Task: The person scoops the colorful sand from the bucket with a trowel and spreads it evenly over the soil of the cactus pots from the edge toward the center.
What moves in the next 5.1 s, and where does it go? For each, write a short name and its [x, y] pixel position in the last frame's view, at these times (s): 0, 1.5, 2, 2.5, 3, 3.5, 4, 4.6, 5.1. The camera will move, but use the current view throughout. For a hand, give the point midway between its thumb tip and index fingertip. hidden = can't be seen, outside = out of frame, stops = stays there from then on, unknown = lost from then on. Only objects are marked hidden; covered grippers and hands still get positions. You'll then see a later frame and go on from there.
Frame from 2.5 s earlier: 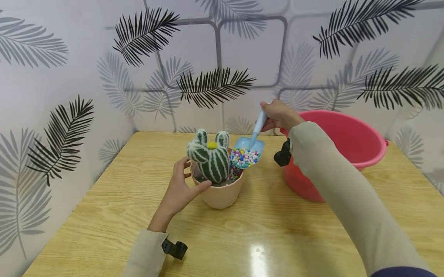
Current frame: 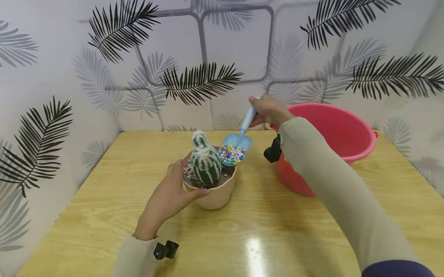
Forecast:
light blue plastic trowel: [241, 136] [239, 131] [239, 126] [232, 133] [230, 131] [239, 122] [260, 111] [285, 99] [312, 98]
left hand: [201, 170] [205, 170] [206, 169] [205, 169] [205, 169] [198, 172] [202, 179] [225, 193] [244, 191]
right hand: [250, 104] [245, 98] [241, 91] [232, 100] [229, 98] [240, 86] [264, 73] [298, 60] [324, 57]

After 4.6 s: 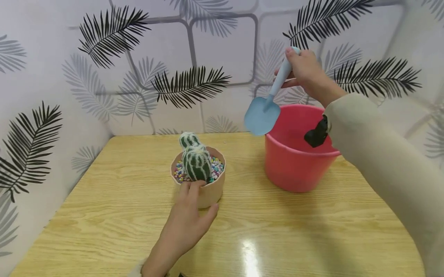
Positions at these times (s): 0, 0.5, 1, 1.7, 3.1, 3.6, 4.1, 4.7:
light blue plastic trowel: [269, 100] [294, 99] [305, 113] [316, 121] [309, 132] [305, 133] [303, 134] [300, 138]
left hand: [213, 190] [231, 187] [240, 177] [260, 161] [272, 146] [274, 139] [277, 135] [277, 135]
right hand: [279, 63] [302, 61] [307, 78] [315, 88] [310, 105] [305, 106] [301, 109] [297, 115]

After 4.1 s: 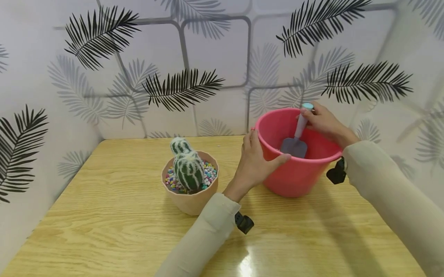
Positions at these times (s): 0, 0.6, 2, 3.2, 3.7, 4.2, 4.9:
light blue plastic trowel: [297, 138] [294, 141] [296, 148] [304, 135] [313, 129] [316, 127] [312, 120]
right hand: [295, 113] [290, 118] [289, 121] [305, 107] [318, 101] [325, 97] [319, 94]

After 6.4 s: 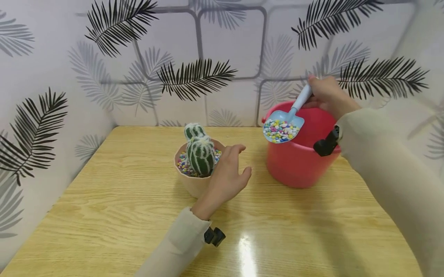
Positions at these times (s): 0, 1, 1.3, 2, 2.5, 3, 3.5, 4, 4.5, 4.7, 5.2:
light blue plastic trowel: [291, 114] [264, 120] [260, 121] [251, 123] [245, 125] [242, 127] [239, 127] stops
left hand: [247, 155] [227, 171] [211, 174] [187, 163] [189, 158] [191, 158] [194, 160] stops
right hand: [301, 84] [274, 91] [273, 92] [262, 95] [256, 98] [253, 99] stops

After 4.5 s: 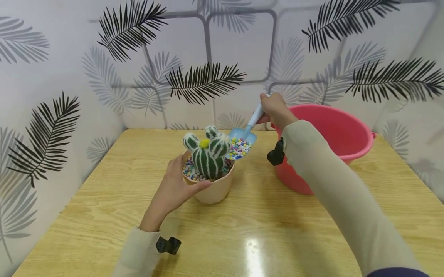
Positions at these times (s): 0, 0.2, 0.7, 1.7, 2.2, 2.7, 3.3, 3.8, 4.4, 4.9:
light blue plastic trowel: [248, 129] [248, 129] [246, 129] [243, 128] [242, 126] [241, 122] [236, 126] [241, 122] [256, 110] [275, 103]
left hand: [202, 164] [199, 163] [201, 165] [202, 167] [202, 166] [203, 166] [202, 167] [200, 167] [200, 169] [208, 172]
right hand: [260, 101] [260, 101] [259, 101] [253, 97] [249, 94] [248, 89] [239, 94] [247, 90] [264, 76] [285, 67]

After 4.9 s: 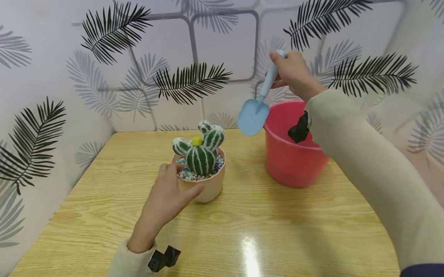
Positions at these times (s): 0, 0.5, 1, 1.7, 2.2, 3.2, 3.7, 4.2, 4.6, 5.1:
light blue plastic trowel: [259, 101] [282, 96] [303, 96] [308, 113] [308, 123] [299, 129] [299, 135] [304, 137] [304, 137] [311, 128]
left hand: [197, 170] [224, 171] [246, 163] [269, 142] [276, 132] stops
right hand: [267, 66] [291, 57] [310, 59] [311, 79] [311, 92] [298, 106] [299, 108] [299, 111] [300, 110] [312, 99]

